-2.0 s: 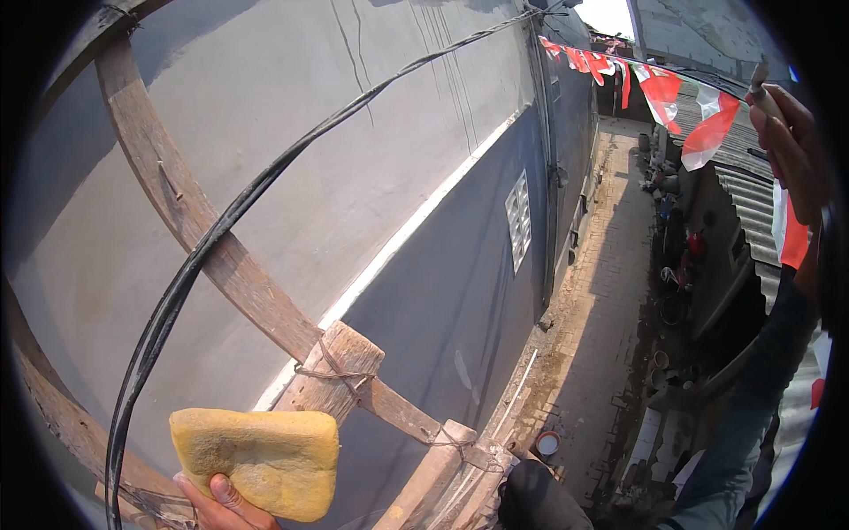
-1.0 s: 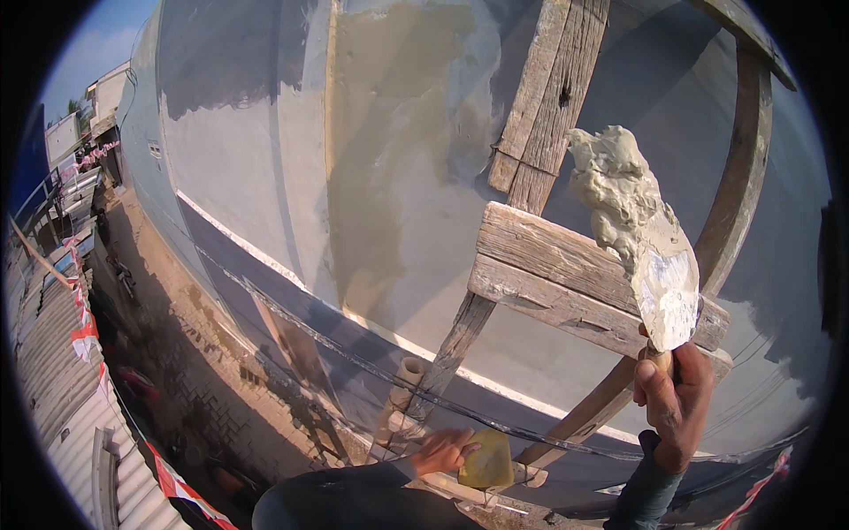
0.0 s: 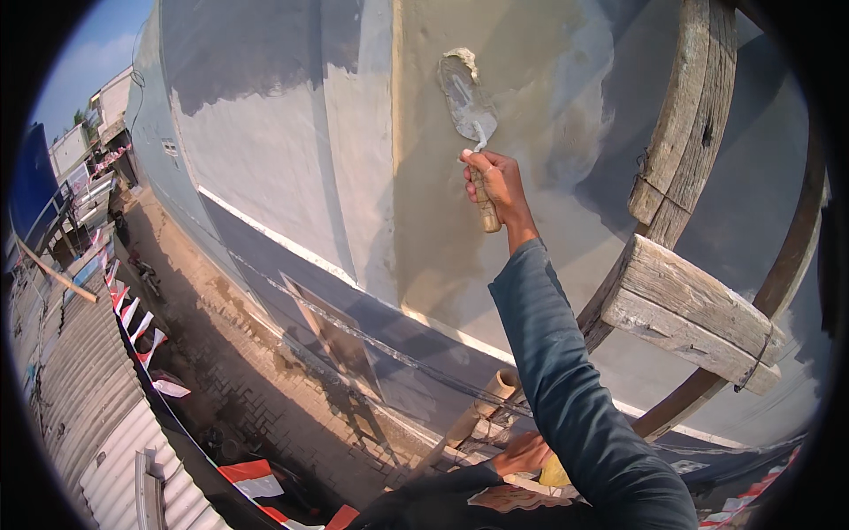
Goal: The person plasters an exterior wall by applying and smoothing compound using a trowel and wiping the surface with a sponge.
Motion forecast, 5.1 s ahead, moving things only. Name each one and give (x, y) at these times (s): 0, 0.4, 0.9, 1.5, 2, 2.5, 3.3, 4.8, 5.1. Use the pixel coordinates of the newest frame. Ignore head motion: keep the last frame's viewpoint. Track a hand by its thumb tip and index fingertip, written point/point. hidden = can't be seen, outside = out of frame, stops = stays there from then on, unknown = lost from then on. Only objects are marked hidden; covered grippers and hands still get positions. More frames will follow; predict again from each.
wooden-handled metal trowel: (479, 135) (478, 181) (544, 310) (638, 366) (543, 238) (592, 202) (585, 195) (583, 311) (585, 311)
yellow sponge: (554, 470) (548, 472) (560, 462) (541, 436) (401, 403) (398, 400) (405, 397) (350, 424) (345, 424)
left hand: (550, 448)/(551, 443) (552, 445)/(552, 438) (550, 442)/(548, 430) (538, 429)/(531, 416) (362, 396)/(363, 390) (361, 396)/(362, 396) (368, 389)/(369, 388) (315, 422)/(326, 398) (317, 418)/(322, 405)
right hand: (463, 151)/(461, 162) (466, 199)/(467, 210) (562, 377)/(571, 378) (630, 390)/(629, 392) (571, 276)/(560, 275) (582, 242)/(571, 241) (578, 224)/(565, 225) (593, 335)/(592, 340) (590, 341)/(589, 347)

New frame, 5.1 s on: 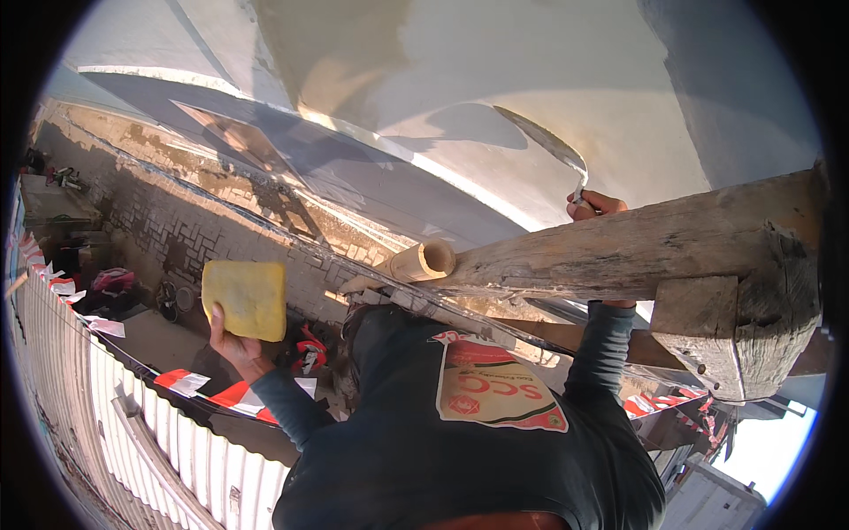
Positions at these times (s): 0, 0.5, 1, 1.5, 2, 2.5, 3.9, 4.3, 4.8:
wooden-handled metal trowel: (568, 156) (572, 68) hidden hidden hidden hidden hidden hidden outside
yellow sponge: (244, 299) (254, 269) (242, 279) (235, 296) (236, 320) (249, 301) (283, 336) (283, 331) (291, 328)
left hand: (211, 307)/(215, 283) (223, 272)/(228, 252) (217, 292)/(219, 272) (212, 311)/(209, 289) (212, 334)/(211, 311) (224, 312)/(222, 292) (262, 350)/(257, 330) (262, 344)/(258, 324) (271, 337)/(268, 319)
right hand: (566, 204)/(562, 208) (579, 144)/(556, 128) unknown

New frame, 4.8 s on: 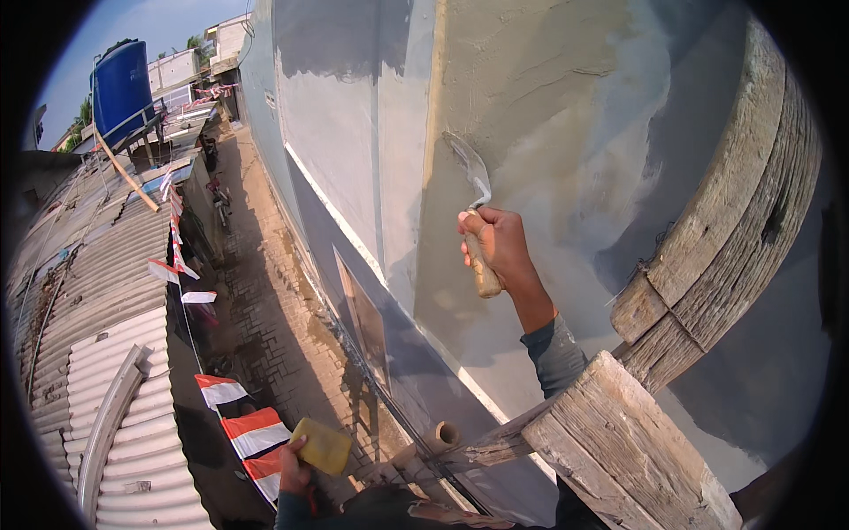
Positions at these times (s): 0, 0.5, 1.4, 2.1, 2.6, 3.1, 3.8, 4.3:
wooden-handled metal trowel: (480, 196) (549, 58) (579, 110) (469, 278) (493, 253) (562, 168) (498, 188) (474, 198)
yellow sponge: (321, 445) (312, 443) (323, 440) (311, 436) (320, 424) (317, 440) (329, 442) (327, 442)
left hand: (304, 437)/(310, 428) (295, 434)/(302, 426) (305, 433)/(311, 424) (292, 430)/(298, 422) (299, 417)/(304, 409) (299, 432)/(304, 424) (312, 433)/(317, 426) (311, 433)/(316, 427)
right hand: (465, 207)/(463, 221) (563, 66)/(540, 71) (553, 126)/(542, 144) (473, 285)/(463, 291) (495, 264)/(487, 271) (551, 189)/(536, 194) (483, 207)/(483, 219) (478, 205)/(469, 214)

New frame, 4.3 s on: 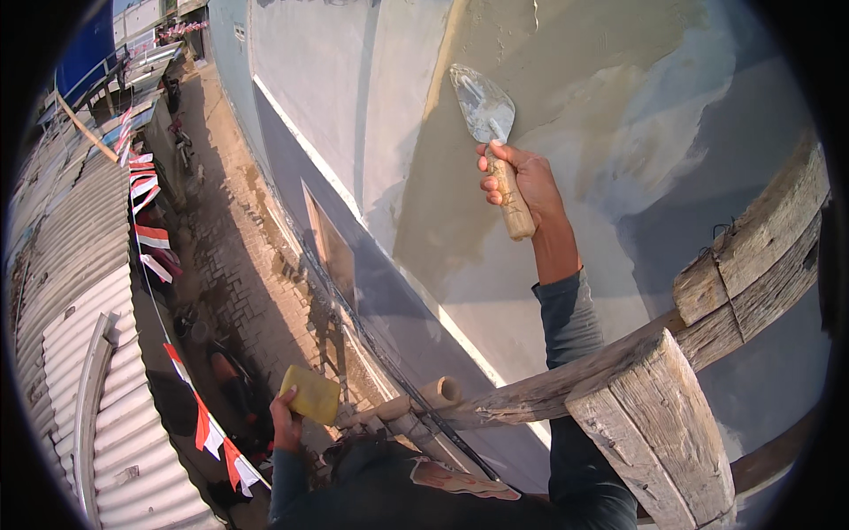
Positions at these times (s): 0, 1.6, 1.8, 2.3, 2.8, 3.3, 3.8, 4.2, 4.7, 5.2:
wooden-handled metal trowel: (494, 134) (664, 143) (653, 126) (501, 108) (542, 39) outside (513, 110) (690, 19) (494, 144) (466, 208)
yellow sponge: (310, 395) (295, 387) (291, 379) (278, 388) (287, 389) (283, 397) (290, 395) (278, 380) (293, 367) (289, 383)
left hand: (294, 387)/(297, 379) (278, 379)/(282, 370) (272, 372)/(276, 362) (260, 382)/(263, 371) (270, 383)/(273, 373) (265, 391)/(269, 383) (272, 388)/(277, 380) (259, 374)/(262, 365) (274, 361)/(276, 353) (268, 379)/(270, 369)
right hand: (499, 142)/(485, 150) (642, 163)/(623, 153) (633, 160)/(611, 149) (493, 125)/(488, 132) (522, 53)/(514, 62) (630, 2)/outside (503, 124)/(496, 133) (691, 27)/(670, 22) (500, 152)/(492, 160) (455, 225)/(456, 235)

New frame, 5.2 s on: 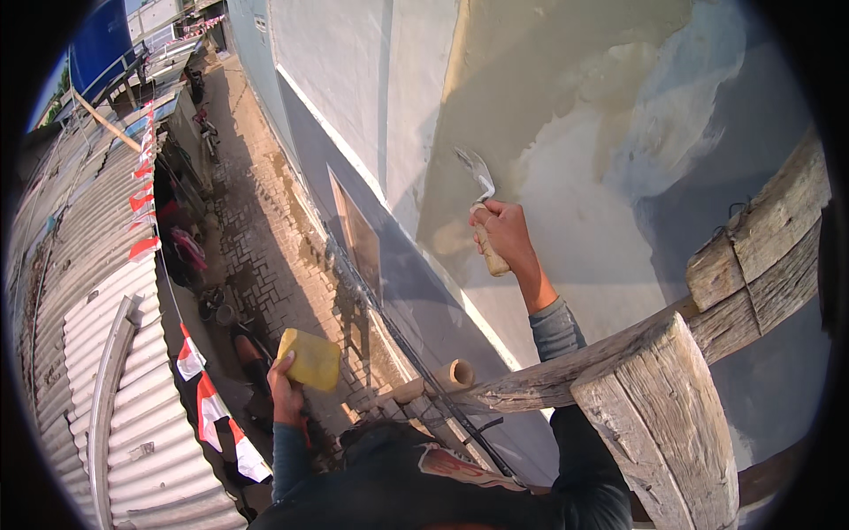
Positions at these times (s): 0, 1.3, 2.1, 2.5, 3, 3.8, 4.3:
wooden-handled metal trowel: (484, 193) (486, 236) (554, 202) (460, 268) (445, 268) (430, 217) (444, 272)
yellow sponge: (309, 359) (364, 361) (353, 362) (393, 354) (430, 368) stops
left hand: (290, 354)/(293, 346) (355, 355)/(352, 353) (346, 358)/(342, 359) (397, 358)/(388, 355) (428, 376)/(421, 369) (422, 376)/(415, 371) (422, 379)/(413, 372)
right hand: (474, 210)/(475, 220) (473, 254)/(474, 261) (533, 236)/(534, 227) (469, 292)/(474, 279) (442, 282)/(448, 289) (426, 232)/(427, 239) (437, 288)/(440, 293)

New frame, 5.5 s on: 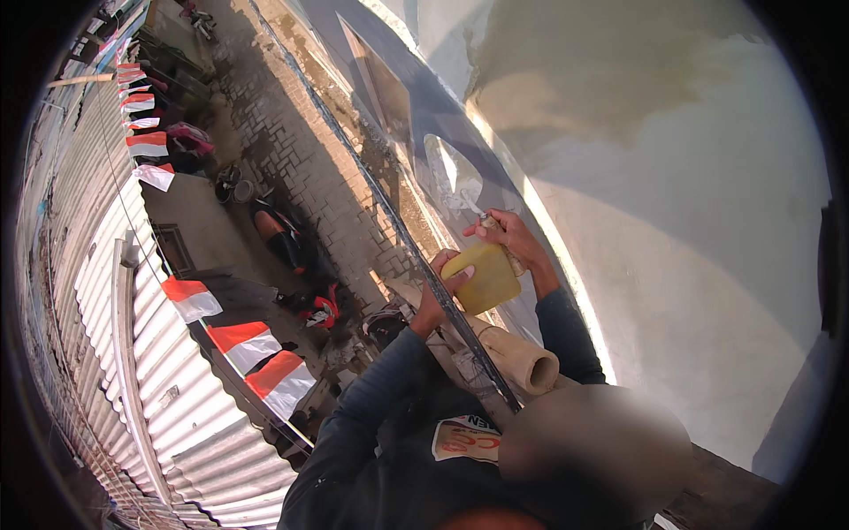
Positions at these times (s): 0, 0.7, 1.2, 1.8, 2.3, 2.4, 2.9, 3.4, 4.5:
wooden-handled metal trowel: (463, 189) (460, 127) (459, 126) (464, 150) (503, 159) (505, 158) (508, 141) (504, 124) (505, 131)
yellow sponge: (482, 277) (452, 285) (453, 285) (453, 287) (465, 281) (463, 279) (465, 282) (459, 285) (458, 284)
left hand: (466, 262)/(459, 258) (452, 303)/(443, 288) (452, 299)/(443, 288) (448, 302)/(441, 289) (455, 298)/(449, 286) (456, 303)/(448, 286) (460, 299)/(454, 286) stops
right hand: (477, 226)/(476, 224) (450, 157)/(444, 163) (446, 142)/(441, 149) (445, 168)/(446, 176) (493, 189)/(503, 179) (495, 186)/(504, 176) (508, 172)/(515, 166) (510, 151)/(515, 155) (507, 157)/(517, 158)

